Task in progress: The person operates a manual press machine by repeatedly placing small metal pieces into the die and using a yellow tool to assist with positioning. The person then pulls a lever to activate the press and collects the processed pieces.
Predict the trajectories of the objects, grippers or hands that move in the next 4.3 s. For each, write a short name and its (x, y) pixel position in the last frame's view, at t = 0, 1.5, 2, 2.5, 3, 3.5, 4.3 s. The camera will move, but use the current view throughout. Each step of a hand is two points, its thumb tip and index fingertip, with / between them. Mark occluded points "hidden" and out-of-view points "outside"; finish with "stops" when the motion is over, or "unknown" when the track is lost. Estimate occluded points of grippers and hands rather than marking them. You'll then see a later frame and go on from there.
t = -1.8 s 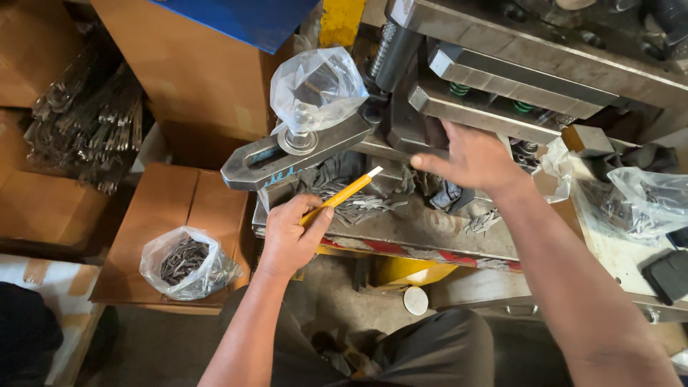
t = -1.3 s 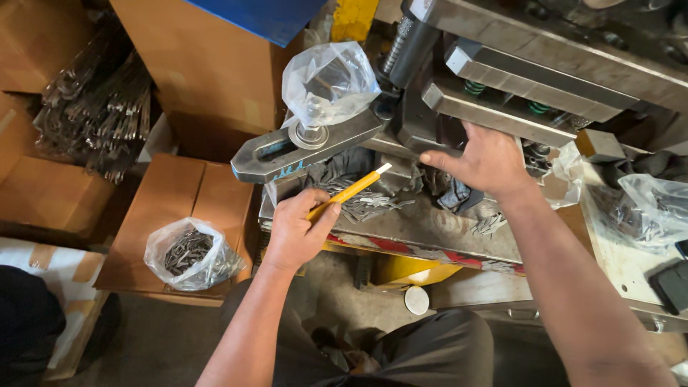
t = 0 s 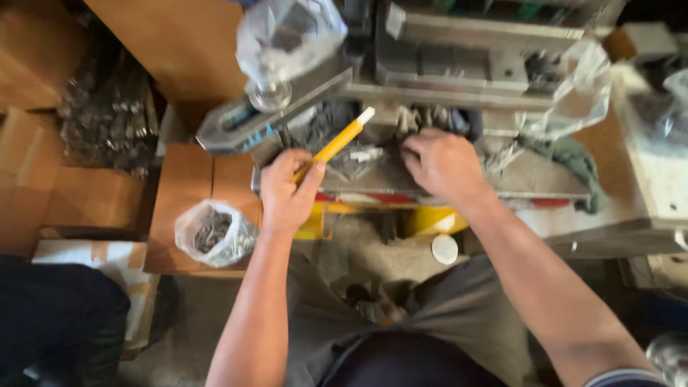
yellow tool with metal tip: (335, 144) (317, 146) (318, 146) (317, 146) (320, 143) (324, 140) (332, 144)
right hand: (404, 158)/(407, 152) (400, 65)/(421, 9) (400, 74)/(420, 14) (417, 74)/(448, 8) (404, 89)/(436, 7) (402, 85)/(432, 3) (451, 168)/(451, 172)

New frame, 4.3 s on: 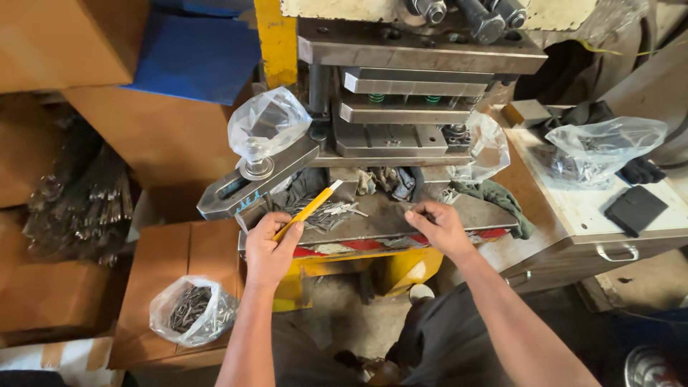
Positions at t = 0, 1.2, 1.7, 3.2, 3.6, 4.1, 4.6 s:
yellow tool with metal tip: (310, 209) (309, 207) (313, 180) (352, 145) (351, 149) (353, 150) (339, 146)
left hand: (299, 226)/(294, 224) (294, 226)/(290, 224) (294, 205)/(291, 207) (339, 151)/(335, 155) (337, 155)/(334, 158) (345, 155)/(338, 160) (326, 159)/(323, 163)
right hand: (408, 217)/(409, 220) (410, 229)/(416, 231) (412, 231)/(418, 232) (407, 232)/(412, 231) stops

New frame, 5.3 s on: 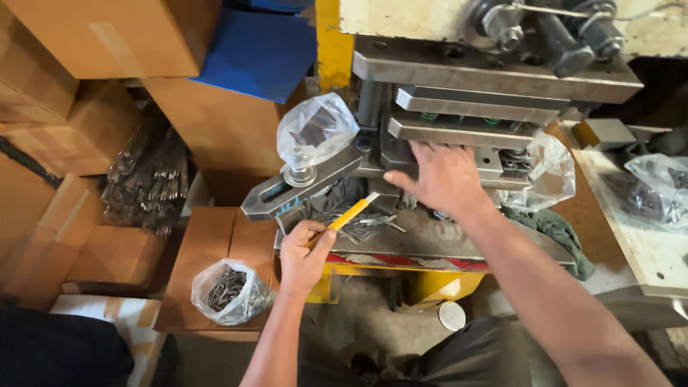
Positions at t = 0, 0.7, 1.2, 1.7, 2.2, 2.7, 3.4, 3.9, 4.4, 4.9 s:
right hand: (387, 178)/(408, 131) (399, 172)/(403, 165) (327, 151)/(323, 136) (398, 174)/(404, 145) (405, 162)/(405, 155) (404, 175)/(403, 141) (395, 169)/(399, 146) (398, 164)/(414, 114) (397, 170)/(409, 117) (415, 184)/(419, 165)

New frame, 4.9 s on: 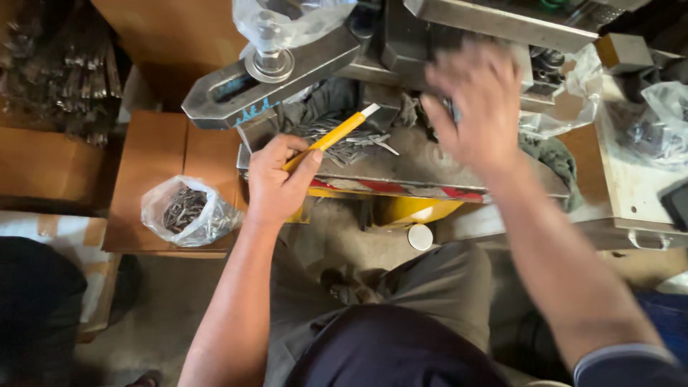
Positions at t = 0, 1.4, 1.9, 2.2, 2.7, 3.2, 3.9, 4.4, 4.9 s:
yellow tool with metal tip: (332, 135) (325, 136) (326, 134) (325, 132) (325, 134) (319, 136) (321, 133) (331, 125) (457, 79)
left hand: (317, 151)/(308, 150) (314, 154)/(306, 153) (314, 152)/(304, 150) (314, 151)/(304, 149) (314, 153)/(303, 151) (308, 153)/(300, 154) (310, 152)/(301, 152) (317, 149)/(309, 147) (436, 97)/(427, 97)
right hand: (423, 102)/(435, 74) (405, 77)/(443, 14) (414, 54)/(450, 1) (406, 45)/outside (412, 47)/outside (420, 61)/outside (413, 72)/outside (419, 145)/(440, 108) (478, 164)/(477, 163)

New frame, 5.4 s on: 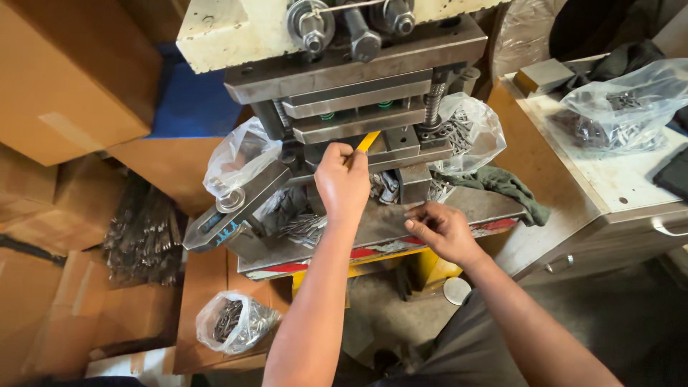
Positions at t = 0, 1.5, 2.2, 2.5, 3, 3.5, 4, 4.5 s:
yellow tool with metal tip: (364, 144) (350, 145) (359, 159) (304, 216) (311, 222) stops
left hand: (359, 150)/(354, 154) (341, 153)/(336, 153) (348, 173)/(344, 174) (294, 233)/(290, 234) (300, 239)/(296, 240) stops
right hand: (409, 224)/(412, 218) (404, 229)/(408, 220) (405, 227)/(410, 219) (402, 192)/(410, 156) (366, 163)/(388, 122) (380, 163)/(398, 127) (460, 125)/(464, 121) (396, 174)/(399, 138)

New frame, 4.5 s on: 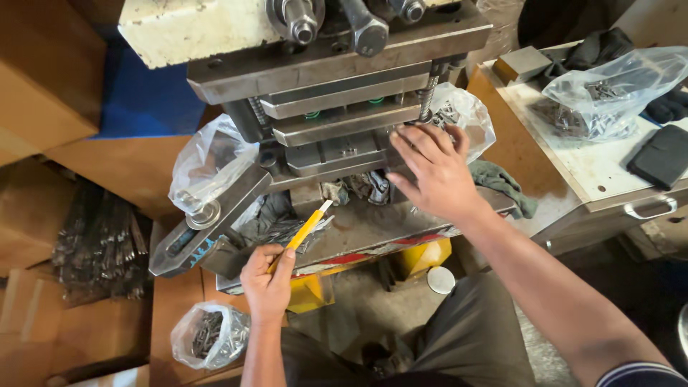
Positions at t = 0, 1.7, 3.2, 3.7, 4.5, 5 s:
left hand: (290, 252)/(285, 252) (294, 247)/(288, 249) (293, 249)/(285, 250) (292, 244)/(285, 244) (301, 244)/(294, 245) (299, 245)/(293, 244)

